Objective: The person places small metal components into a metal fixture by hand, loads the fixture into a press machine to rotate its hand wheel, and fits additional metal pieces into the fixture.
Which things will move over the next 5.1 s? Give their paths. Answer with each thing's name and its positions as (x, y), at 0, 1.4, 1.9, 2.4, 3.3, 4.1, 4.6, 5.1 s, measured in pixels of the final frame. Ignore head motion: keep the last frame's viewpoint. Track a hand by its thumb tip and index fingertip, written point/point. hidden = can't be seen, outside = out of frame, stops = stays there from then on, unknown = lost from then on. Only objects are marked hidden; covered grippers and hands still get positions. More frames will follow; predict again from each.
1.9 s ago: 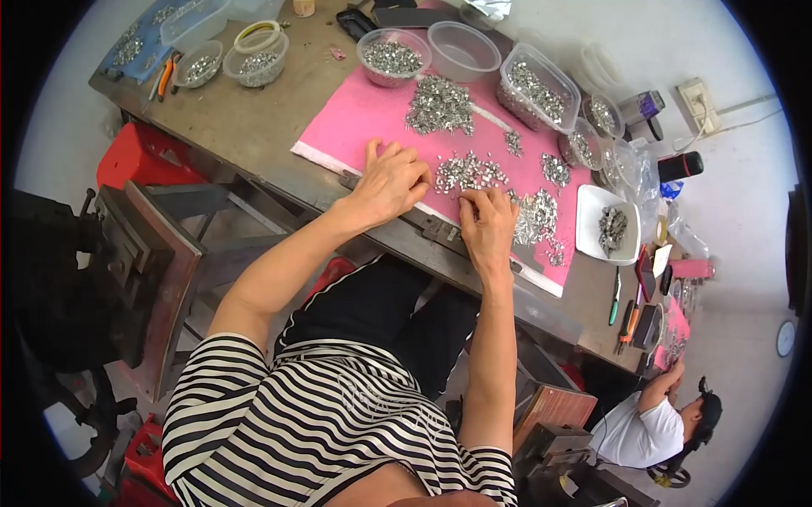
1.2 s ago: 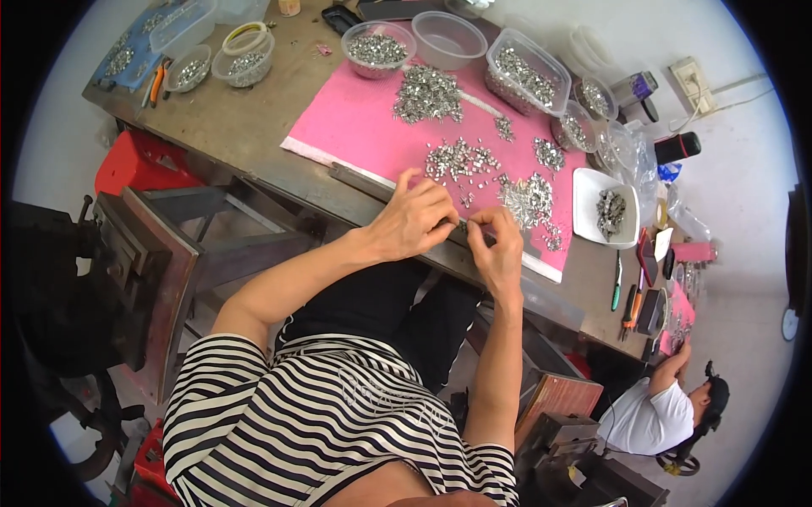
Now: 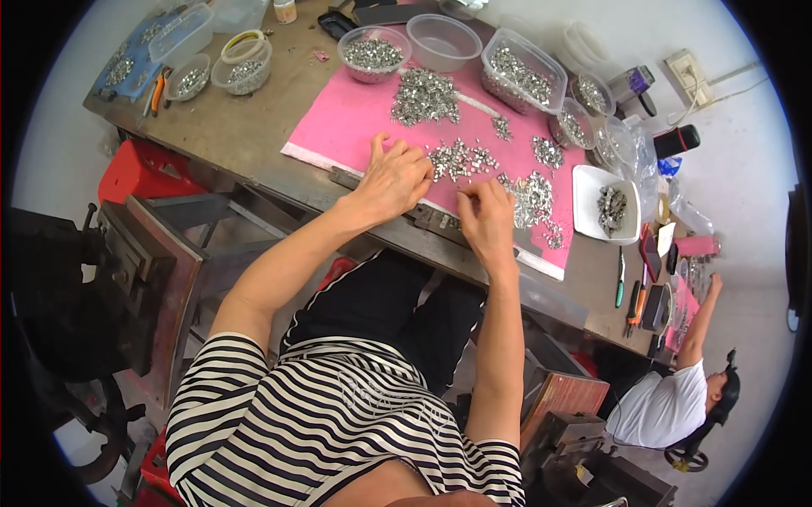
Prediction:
left hand: (426, 182)/(424, 178) (424, 215)/(426, 207) (429, 215)/(429, 209) (449, 225)/(449, 219) (452, 222)/(453, 217) (453, 227)/(454, 219) (450, 224)/(448, 217) (461, 233)/(462, 224)
right hand: (461, 197)/(465, 194) (441, 180)/(445, 178) (453, 190)/(460, 190) (492, 217)/(496, 217) (475, 238)/(481, 230) (470, 199)/(473, 195) (467, 187)/(470, 185) (478, 238)/(484, 233)

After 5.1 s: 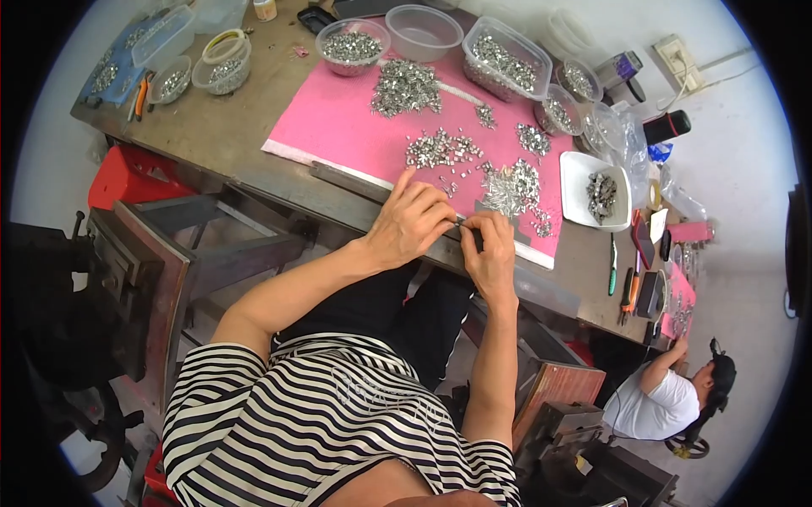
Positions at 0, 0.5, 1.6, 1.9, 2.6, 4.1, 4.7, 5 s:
slotted metal fixture: (454, 229) (454, 229) (453, 226) (471, 230) (444, 220) stops
left hand: (447, 224)/(447, 215) (454, 225)/(457, 214) (412, 216)/(405, 201) (451, 226)/(461, 197) (433, 195)/(433, 154) (442, 184)/(442, 176) (440, 184)/(440, 178) (436, 198)/(435, 191)
right hand: (465, 228)/(470, 223) (471, 227)/(475, 218) (476, 245)/(490, 231) (479, 242)/(488, 227) (470, 191)/(477, 166) (467, 186)/(470, 184) (462, 181)/(463, 174) (465, 184)/(469, 181)

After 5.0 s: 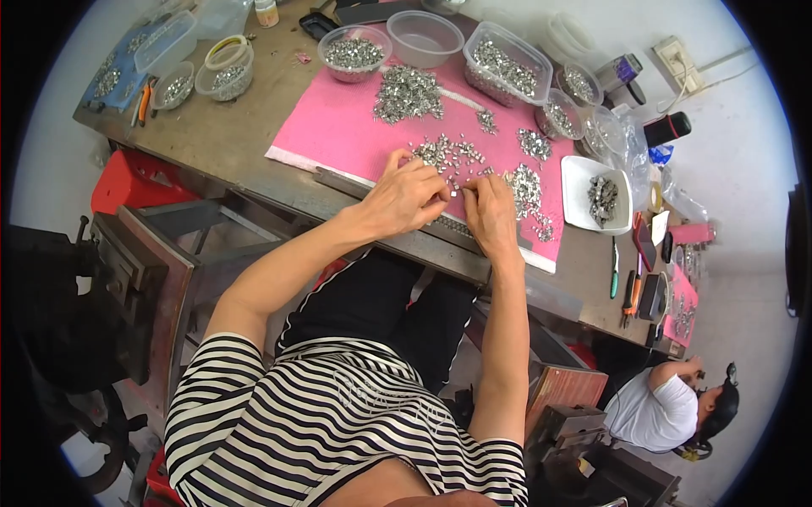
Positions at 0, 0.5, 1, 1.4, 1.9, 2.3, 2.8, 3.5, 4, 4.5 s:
left hand: (438, 204)/(437, 197) (426, 217)/(429, 209) (439, 185)/(439, 178) (439, 209)/(438, 203) (437, 220)/(437, 206) (449, 182)/(450, 176) (447, 190)/(444, 184) (446, 231)/(448, 219) stops
right hand: (466, 190)/(471, 186) (442, 223)/(449, 217) (454, 196)/(460, 196) (452, 220)/(458, 216) (476, 190)/(480, 183) (469, 185)/(474, 182) (452, 226)/(455, 220) (469, 197)/(477, 198) (467, 218)/(471, 217) (466, 215)/(468, 212)

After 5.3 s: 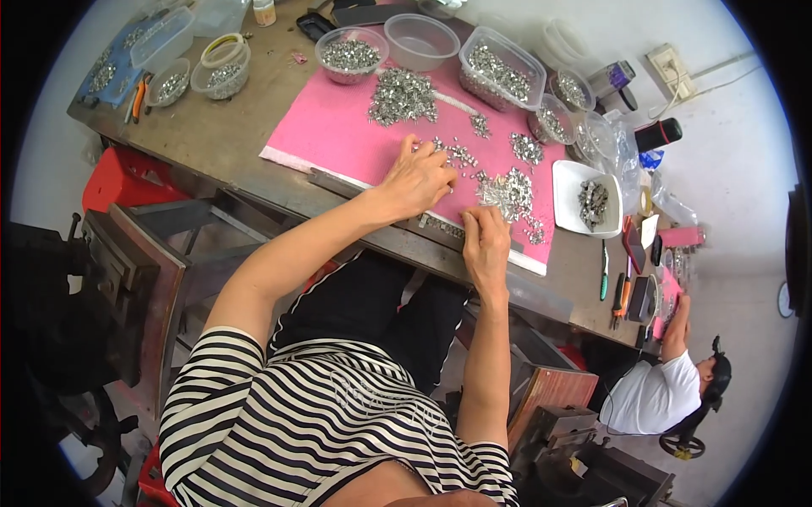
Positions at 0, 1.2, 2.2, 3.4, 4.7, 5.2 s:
left hand: (446, 188)/(447, 183) (442, 230)/(444, 222) (450, 235)/(453, 228) (457, 224)/(456, 217) (444, 190)/(434, 186) (444, 202)/(442, 197)
right hand: (466, 214)/(467, 215) (463, 208)/(468, 206) (471, 178)/(477, 177) (473, 185)/(477, 185) (483, 235)/(482, 231) (489, 234)/(488, 230)

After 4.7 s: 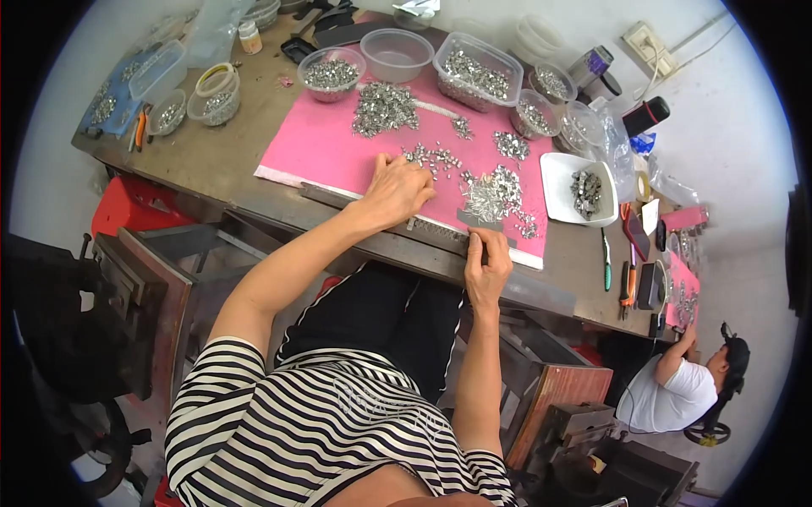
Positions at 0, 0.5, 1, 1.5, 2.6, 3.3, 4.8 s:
long flat dark metal bar: (330, 196) (330, 196) (330, 196) (346, 204) hidden hidden hidden
left hand: (432, 194)/(423, 191) (433, 205)/(430, 201) (452, 238)/(453, 230) (331, 207)/(327, 182) (431, 251)/(445, 234) (391, 200)/(391, 196) (408, 230)/(406, 224)
right hand: (475, 234)/(473, 230) (480, 232)/(479, 229) (479, 232)/(478, 230) (470, 233)/(476, 229) (480, 245)/(476, 245) (481, 140)/(483, 139) (471, 246)/(469, 239)

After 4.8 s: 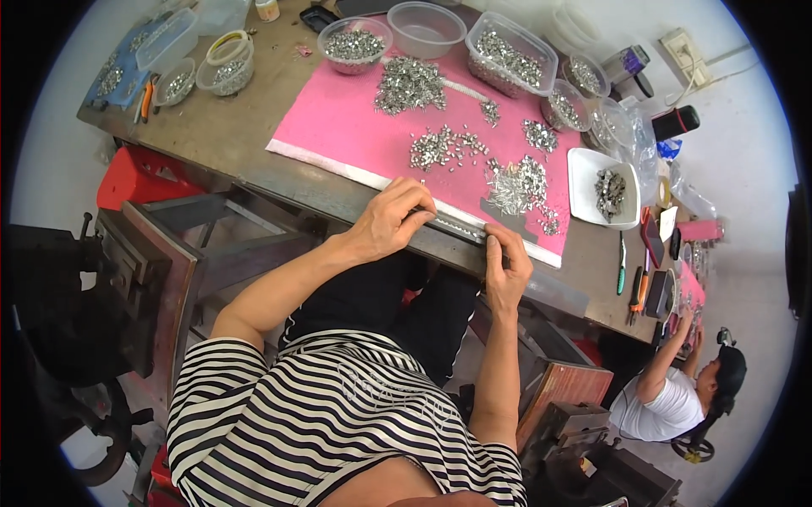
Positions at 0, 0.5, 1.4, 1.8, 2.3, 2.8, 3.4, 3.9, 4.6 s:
slotted metal fixture: (454, 228) (453, 227) (462, 227) (457, 224) (485, 224) stops
left hand: (428, 215)/(426, 209) (424, 211)/(423, 205) (431, 222)/(432, 212) (447, 194)/(450, 180) (494, 129)/(493, 124) (503, 166)/(503, 163) (466, 230)/(467, 224) (466, 230)/(468, 223) (460, 236)/(482, 211)
right hand: (491, 236)/(490, 230) (492, 235)/(491, 228) (486, 236)/(489, 228) (471, 236)/(478, 227) (543, 178)/(545, 174) (550, 161)/(553, 167) (488, 238)/(496, 234) (484, 236)/(488, 232) (502, 134)/(504, 134)

